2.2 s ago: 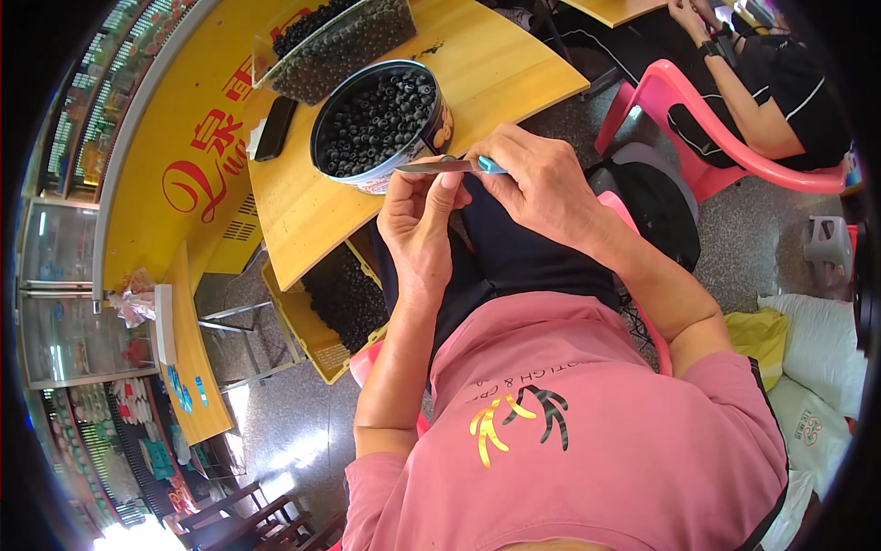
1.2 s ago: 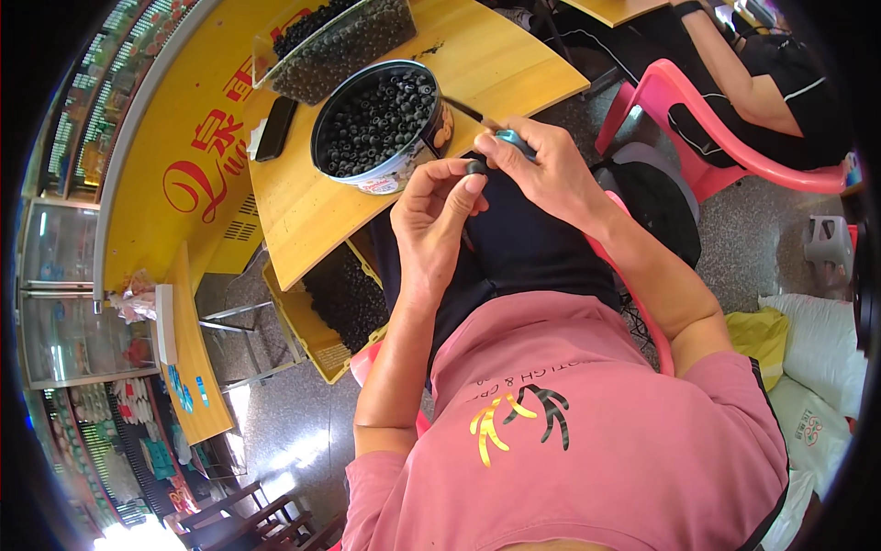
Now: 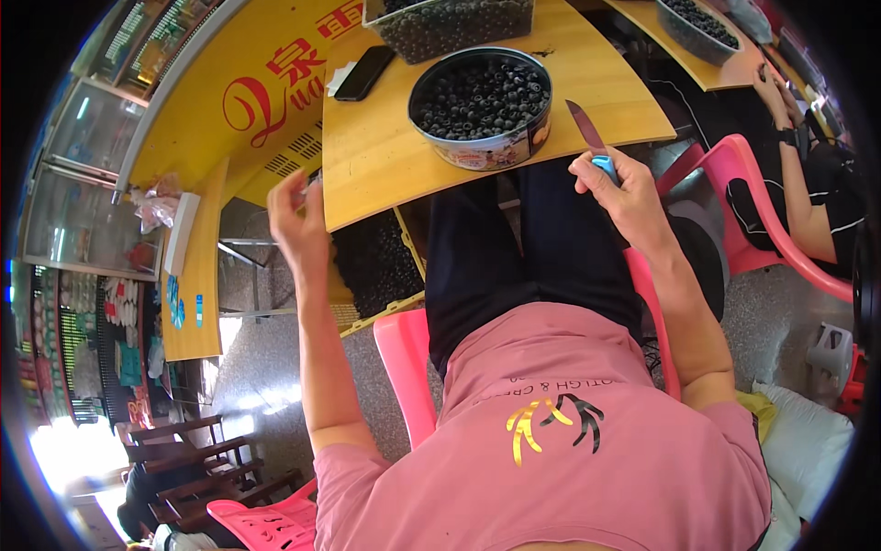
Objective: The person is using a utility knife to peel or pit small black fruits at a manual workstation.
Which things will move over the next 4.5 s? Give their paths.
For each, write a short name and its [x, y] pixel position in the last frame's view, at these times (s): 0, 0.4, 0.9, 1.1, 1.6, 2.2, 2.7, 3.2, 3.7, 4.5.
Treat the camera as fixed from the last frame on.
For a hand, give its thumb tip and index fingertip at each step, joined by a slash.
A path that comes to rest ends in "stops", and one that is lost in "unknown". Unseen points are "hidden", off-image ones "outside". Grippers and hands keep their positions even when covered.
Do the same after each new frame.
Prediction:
knife with blue handle: [597, 152] [611, 143] [603, 146] [598, 148] [598, 150] [602, 151] [594, 148] [596, 150] [570, 170] [595, 157]
small black fruit: hidden hidden [485, 113] [548, 148] [560, 164] [564, 170] [566, 180] [562, 172] [551, 166] [563, 185]
left hand: [310, 189]/[299, 181] [460, 111]/[465, 106] [481, 123]/[481, 115] [539, 155]/[539, 132] [559, 175]/[556, 150] [560, 180]/[561, 163] [562, 188]/[563, 181] [557, 180]/[559, 169] [550, 174]/[548, 165] [562, 193]/[560, 180]
right hand: [584, 163]/[580, 168] [595, 154]/[591, 161] [587, 160]/[582, 164] [581, 163]/[573, 167] [580, 168]/[567, 165] [582, 165]/[575, 173] [576, 165]/[574, 167] [580, 164]/[571, 171] [572, 182]/[577, 172] [574, 177]/[576, 183]

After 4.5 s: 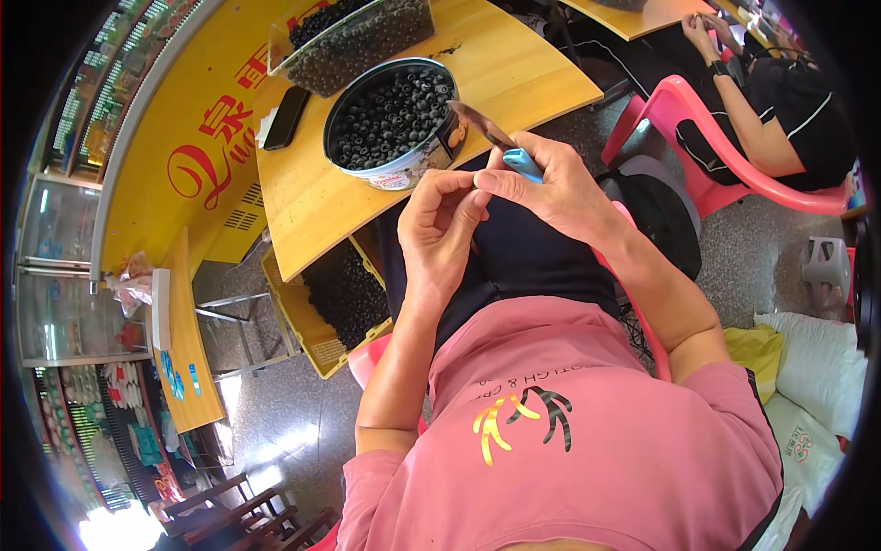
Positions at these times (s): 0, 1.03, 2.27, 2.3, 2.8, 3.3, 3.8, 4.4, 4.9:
knife with blue handle: [507, 147] [523, 135] [515, 134] [517, 134] [515, 138] [510, 139] [509, 138] [508, 135] [481, 172]
small black fruit: hidden hidden [475, 152] [477, 153] [478, 170] [480, 171] [478, 172] [471, 167] [458, 166]
left hand: [482, 194]/[478, 181] [247, 274]/[240, 271] [474, 165]/[466, 137] [478, 167]/[469, 139] [477, 182]/[473, 162] [478, 182]/[477, 161] [485, 183]/[481, 163] [475, 178]/[469, 162] [460, 176]/[456, 165]
right hand: [486, 176]/[495, 179] [506, 146]/[505, 160] [502, 145]/[489, 166] [503, 145]/[491, 169] [494, 158]/[489, 172] [493, 161]/[489, 167] [488, 168]/[483, 164] [493, 160]/[485, 158] [490, 181]/[489, 164]

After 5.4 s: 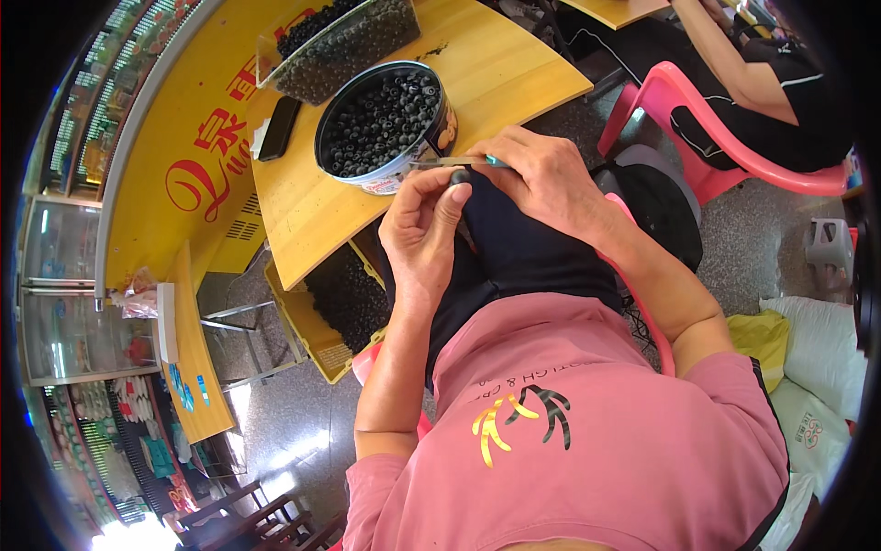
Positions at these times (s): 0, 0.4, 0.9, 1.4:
knife with blue handle: [478, 160] [469, 170] [492, 142] [491, 147]
left hand: [459, 186]/[453, 174] [454, 185]/[448, 177] [478, 193]/[469, 178] [482, 188]/[471, 173]
right hand: [487, 170]/[484, 152] [479, 180]/[478, 163] [479, 165]/[482, 173] [480, 154]/[482, 178]

